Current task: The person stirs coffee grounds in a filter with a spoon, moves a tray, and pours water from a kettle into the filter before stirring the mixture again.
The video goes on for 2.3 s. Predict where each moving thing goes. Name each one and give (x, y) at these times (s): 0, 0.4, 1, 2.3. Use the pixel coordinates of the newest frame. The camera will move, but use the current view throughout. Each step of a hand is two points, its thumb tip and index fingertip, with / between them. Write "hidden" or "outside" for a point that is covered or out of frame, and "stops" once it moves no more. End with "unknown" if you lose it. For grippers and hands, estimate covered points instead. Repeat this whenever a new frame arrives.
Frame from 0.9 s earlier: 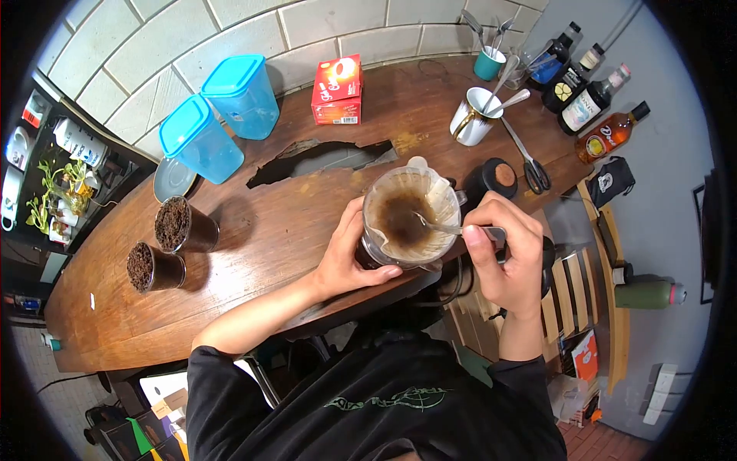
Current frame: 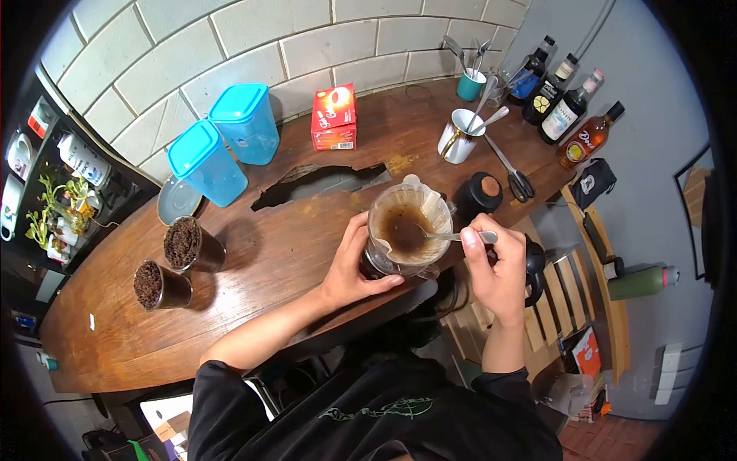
right hand: (463, 230)/(473, 249) (461, 231)/(471, 249) (463, 237)/(469, 235) (472, 248)/(485, 240)

